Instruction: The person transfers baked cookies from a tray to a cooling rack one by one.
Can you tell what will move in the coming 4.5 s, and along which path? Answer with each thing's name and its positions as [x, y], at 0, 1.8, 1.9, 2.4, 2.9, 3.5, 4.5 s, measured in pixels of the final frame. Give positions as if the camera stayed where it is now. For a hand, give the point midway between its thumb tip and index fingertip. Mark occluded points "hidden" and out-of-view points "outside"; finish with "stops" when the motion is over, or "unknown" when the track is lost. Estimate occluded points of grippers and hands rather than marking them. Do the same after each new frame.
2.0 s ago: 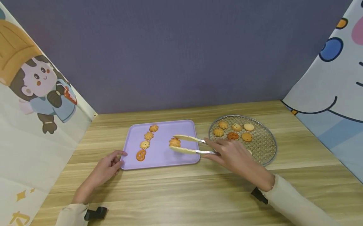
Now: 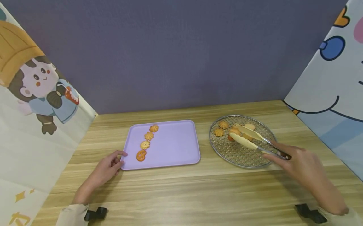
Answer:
metal tongs with yellow tips: [261, 144] [285, 148] [285, 149] [282, 147] [272, 145] [247, 147] [200, 148]
golden swirl cookie: [234, 132] [261, 135] stops
right hand: [271, 151] [296, 154] [296, 154] [294, 153] [283, 149] [255, 151] [208, 151]

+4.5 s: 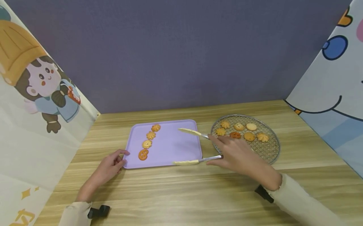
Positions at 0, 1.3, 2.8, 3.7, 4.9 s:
metal tongs with yellow tips: [202, 148] [162, 149] [162, 154] [162, 151] [187, 149]
brown smiley-face cookie: [143, 154] [143, 154] [143, 154] [143, 151] [165, 147]
right hand: [210, 150] [168, 151] [167, 156] [168, 153] [194, 152]

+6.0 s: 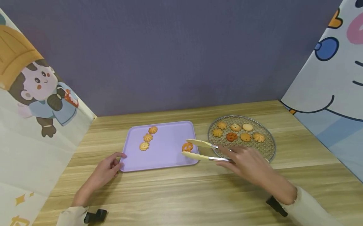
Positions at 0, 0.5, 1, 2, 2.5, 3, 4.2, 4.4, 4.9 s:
metal tongs with yellow tips: [211, 152] [223, 153] [235, 150] [242, 150] [241, 150] [237, 151] [217, 158] [210, 157] [188, 154]
brown smiley-face cookie: [188, 148] [200, 148] [212, 143] [219, 144] stops
right hand: [218, 156] [233, 157] [244, 155] [250, 155] [250, 155] [246, 156] [226, 161] [217, 159] [195, 156]

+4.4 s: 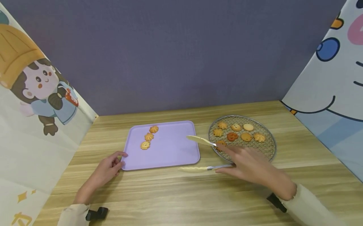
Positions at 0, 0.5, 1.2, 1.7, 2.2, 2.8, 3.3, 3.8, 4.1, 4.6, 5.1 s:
metal tongs with yellow tips: [211, 156] [189, 154] [174, 151] [166, 148] [162, 145] [163, 146] [165, 144] [169, 144] [175, 145] [187, 148] [205, 150]
pale round cookie with dark specks: [145, 145] [145, 145] [145, 145] [145, 145] [145, 145] [145, 146] [146, 147] [147, 145] [151, 145] [161, 148] [178, 147]
right hand: [218, 159] [196, 156] [181, 154] [173, 153] [168, 150] [169, 148] [172, 147] [175, 146] [182, 147] [195, 151] [214, 153]

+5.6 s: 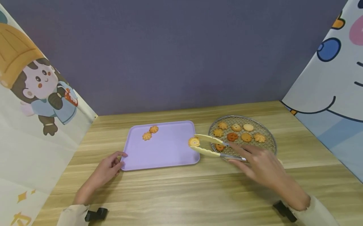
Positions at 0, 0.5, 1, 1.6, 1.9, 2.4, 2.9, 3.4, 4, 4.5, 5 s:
metal tongs with yellow tips: [222, 149] [237, 148] [250, 151] [258, 154] [259, 155] [259, 155] [258, 155] [251, 154] [235, 153] [205, 152] [179, 147]
pale round cookie with dark specks: [194, 143] [210, 141] [222, 143] [231, 146] stops
right hand: [231, 153] [247, 153] [260, 156] [268, 158] [269, 159] [269, 159] [269, 158] [261, 159] [244, 157] [214, 154] [185, 149]

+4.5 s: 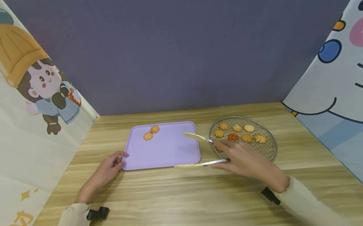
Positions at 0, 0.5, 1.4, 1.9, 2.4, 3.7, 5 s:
metal tongs with yellow tips: [205, 152] [180, 147] [158, 143] [157, 140] [159, 138] [167, 135] [189, 145]
golden swirl cookie: [148, 136] [148, 136] [148, 136] [148, 136] [144, 137] [149, 135] [166, 144]
right hand: [214, 154] [186, 149] [162, 146] [160, 144] [162, 140] [171, 136] [196, 148]

